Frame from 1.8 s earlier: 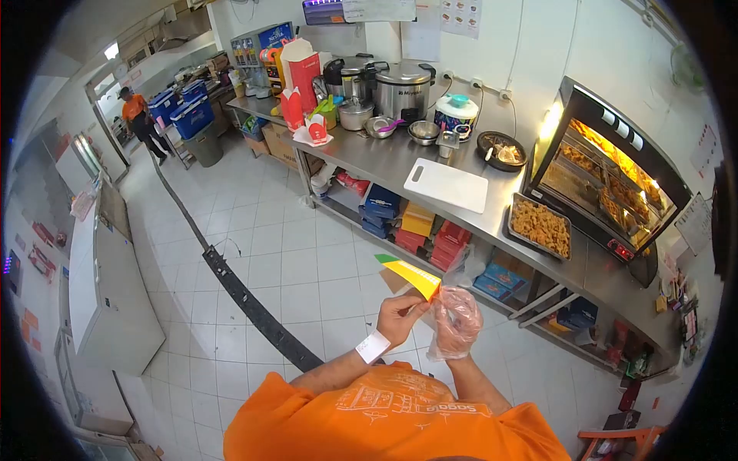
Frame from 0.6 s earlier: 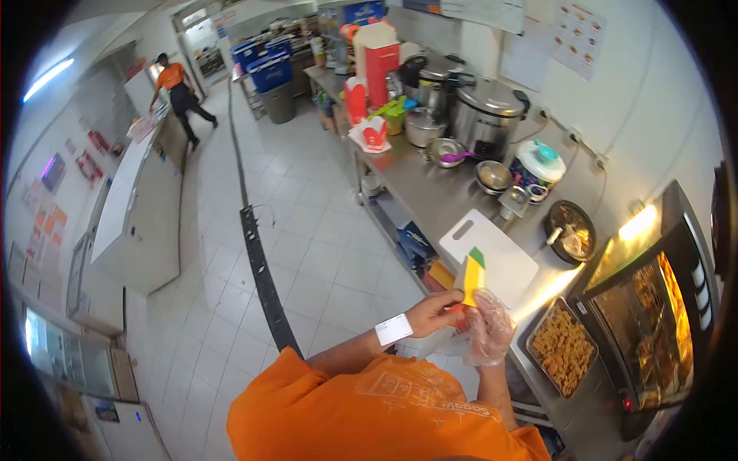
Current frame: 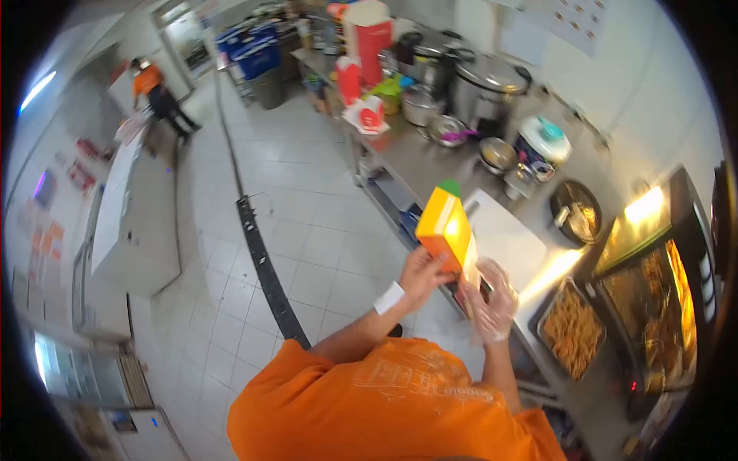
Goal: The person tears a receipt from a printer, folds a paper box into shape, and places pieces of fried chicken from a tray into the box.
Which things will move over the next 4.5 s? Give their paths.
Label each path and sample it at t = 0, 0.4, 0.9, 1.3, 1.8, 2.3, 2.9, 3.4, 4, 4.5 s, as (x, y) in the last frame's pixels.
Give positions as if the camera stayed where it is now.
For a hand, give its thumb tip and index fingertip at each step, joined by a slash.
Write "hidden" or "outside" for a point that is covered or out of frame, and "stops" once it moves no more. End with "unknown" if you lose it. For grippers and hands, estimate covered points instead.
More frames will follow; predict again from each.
colorful paper takeout box: (447, 230) (460, 232) (468, 247) (478, 262) (479, 271) (483, 269) (482, 272) (463, 288) (460, 295) (461, 258)
left hand: (445, 254)/(451, 245) (462, 263)/(467, 248) (474, 268)/(478, 257) (485, 278)/(492, 265) (486, 291)/(490, 275) (486, 283)/(488, 273) (488, 285)/(491, 276) (470, 269)/(479, 277) (457, 308)/(476, 277) (484, 288)/(490, 263)
right hand: (470, 284)/(485, 267) (473, 276)/(488, 256) (493, 278)/(499, 271) (502, 279)/(507, 271) (506, 285)/(507, 279) (504, 289)/(506, 283) (505, 291)/(511, 286) (486, 293)/(489, 282) (507, 302)/(517, 283) (499, 296)/(509, 276)

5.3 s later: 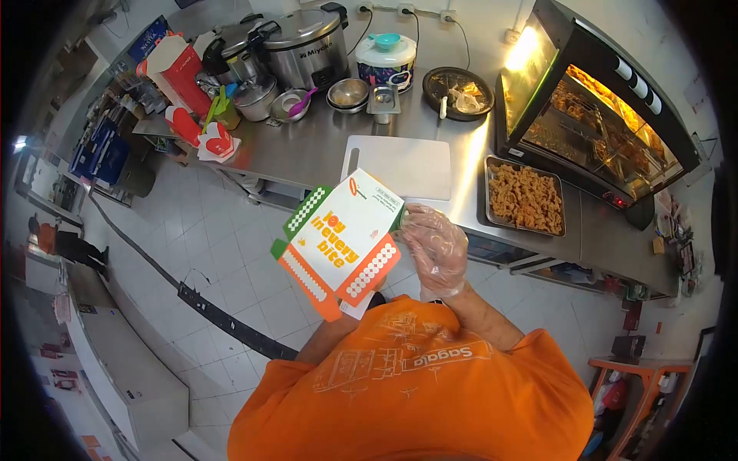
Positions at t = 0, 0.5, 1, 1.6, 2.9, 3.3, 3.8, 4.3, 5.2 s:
colorful paper takeout box: (343, 239) (342, 253) (371, 203) (506, 188) (551, 183) (546, 185) (515, 179) (482, 158) (459, 89)
left hand: (383, 251)/(367, 226) (371, 255)/(357, 226) (395, 255)/(399, 224) (497, 213)/(483, 180) (565, 229)/(566, 208) (561, 229)/(560, 213) (533, 203)/(531, 198) (482, 150)/(479, 155) (435, 92)/(445, 94)
right hand: (407, 237)/(408, 227) (395, 241)/(396, 229) (413, 234)/(417, 216) (516, 231)/(534, 216) (583, 223)/(583, 217) (581, 222)/(581, 218) (549, 217)/(550, 203) (515, 170)/(514, 157) (452, 105)/(453, 91)

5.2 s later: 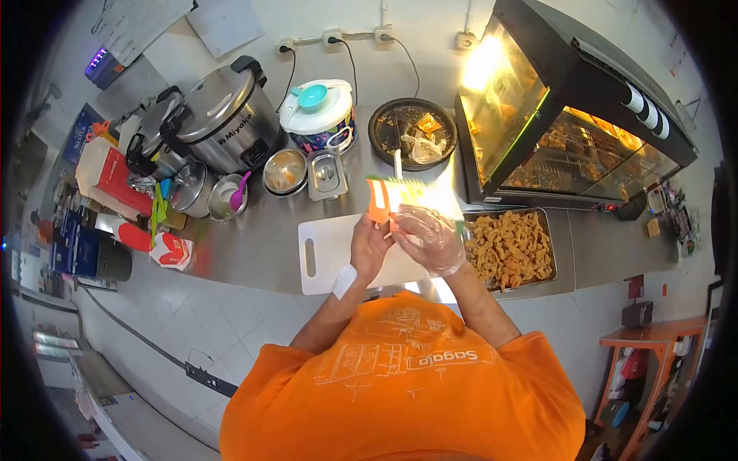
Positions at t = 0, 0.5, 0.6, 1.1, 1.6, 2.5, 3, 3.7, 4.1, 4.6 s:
colorful paper takeout box: (409, 204) (388, 244) (388, 241) (378, 251) (371, 252) (393, 227) (405, 230) (366, 249) (360, 234) (358, 242)
left hand: (376, 217)/(391, 215) (381, 220)/(379, 216) (387, 221)/(387, 216) (385, 241)/(382, 234) (399, 258)/(393, 241) (384, 231)/(390, 223) (393, 237)/(395, 218) (412, 258)/(414, 239) (413, 260)/(414, 240) (411, 259)/(409, 243)
right hand: (403, 232)/(401, 218) (408, 228)/(408, 220) (408, 226)/(411, 216) (398, 240)/(397, 232) (404, 251)/(401, 242) (432, 265)/(423, 245) (435, 259)/(428, 235) (428, 252)/(424, 241) (429, 251)/(426, 243) (426, 259)/(424, 251)

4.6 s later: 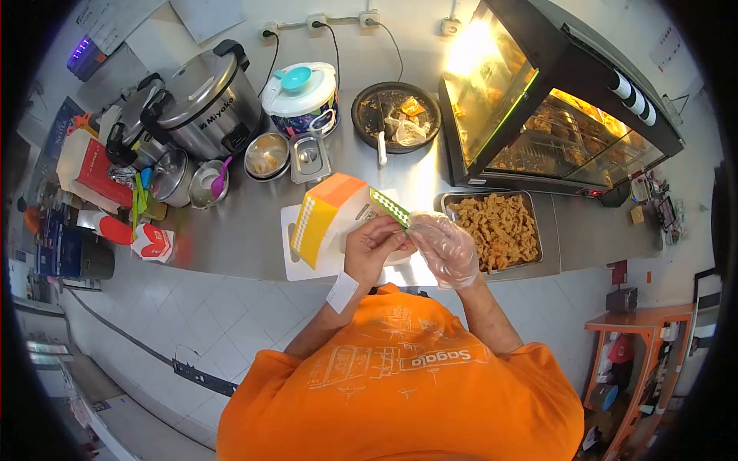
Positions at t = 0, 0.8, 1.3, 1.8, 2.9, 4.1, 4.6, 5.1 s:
colorful paper takeout box: (346, 219) (336, 214) (343, 213) (344, 213) (364, 211) (373, 219) (378, 216) (379, 207)
left hand: (401, 236)/(398, 220) (396, 230)/(392, 215) (398, 226)/(394, 213) (396, 230)/(395, 217) (409, 235)/(412, 221) (421, 235)/(426, 224) (434, 236)/(435, 215) (436, 227)/(435, 206)
right hand: (418, 235)/(416, 226) (412, 231)/(409, 221) (413, 225)/(411, 215) (411, 229)/(407, 221) (428, 235)/(424, 227) (438, 227)/(435, 220) (451, 221)/(446, 214) (455, 219)/(451, 210)

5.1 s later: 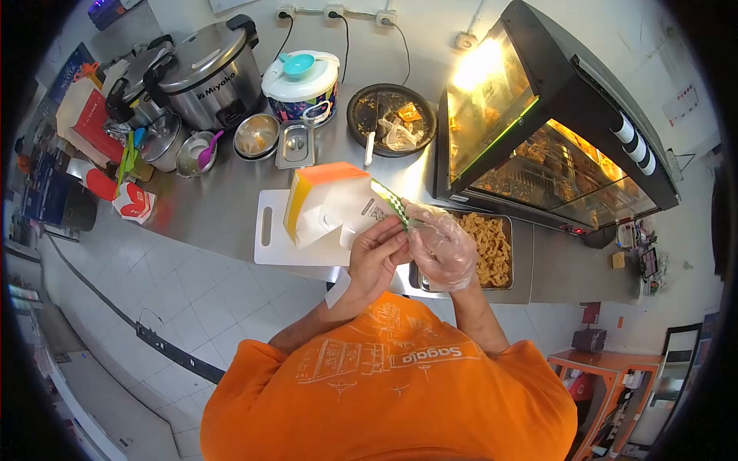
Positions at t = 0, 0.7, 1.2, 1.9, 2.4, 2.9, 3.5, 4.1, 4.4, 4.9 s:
colorful paper takeout box: (344, 206) (341, 212) (343, 211) (354, 188) (346, 205) (342, 209) (343, 219) (392, 230) (379, 233) (380, 223)
left hand: (399, 237)/(402, 215) (399, 235)/(403, 217) (398, 229)/(401, 215) (385, 210)/(387, 200) (393, 231)/(388, 215) (396, 240)/(398, 217) (381, 224)/(384, 211) (364, 217)/(372, 228) (367, 202)/(367, 194) (369, 212)/(359, 205)
right hand: (416, 232)/(414, 222) (413, 229)/(411, 223) (415, 227)/(413, 219) (411, 227)/(410, 218) (404, 232)/(402, 218) (407, 237)/(403, 227) (398, 242)/(401, 229) (410, 209)/(417, 195) (402, 205)/(408, 197) (459, 282)/(473, 274)

